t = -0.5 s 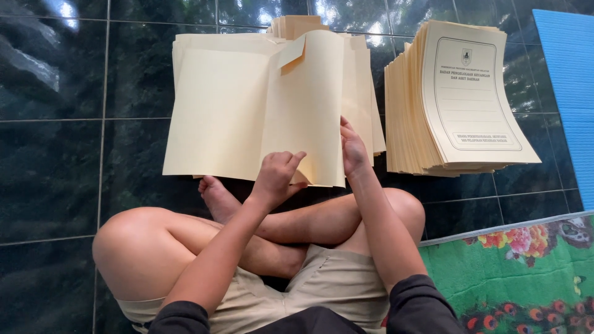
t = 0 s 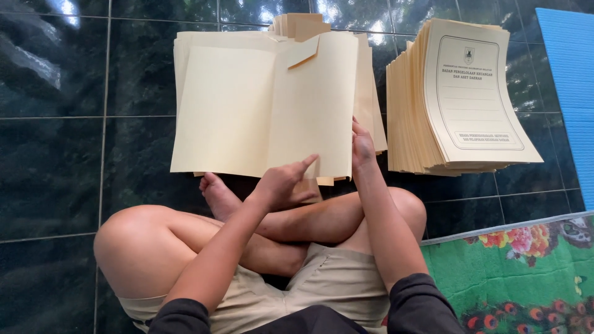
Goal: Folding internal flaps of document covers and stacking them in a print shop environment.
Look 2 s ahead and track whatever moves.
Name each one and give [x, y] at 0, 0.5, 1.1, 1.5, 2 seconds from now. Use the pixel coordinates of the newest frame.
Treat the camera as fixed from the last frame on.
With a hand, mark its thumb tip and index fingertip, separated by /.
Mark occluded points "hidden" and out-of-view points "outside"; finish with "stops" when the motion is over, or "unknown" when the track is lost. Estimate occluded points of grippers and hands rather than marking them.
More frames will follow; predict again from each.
left hand: [314, 194]/[315, 153] [318, 189]/[315, 148] [297, 184]/[297, 166] [297, 181]/[297, 158] [292, 180]/[290, 153]
right hand: [348, 118]/[348, 113] [358, 119]/[360, 112] [311, 153]/[325, 137] [295, 114]/[313, 97] [275, 94]/[294, 74]

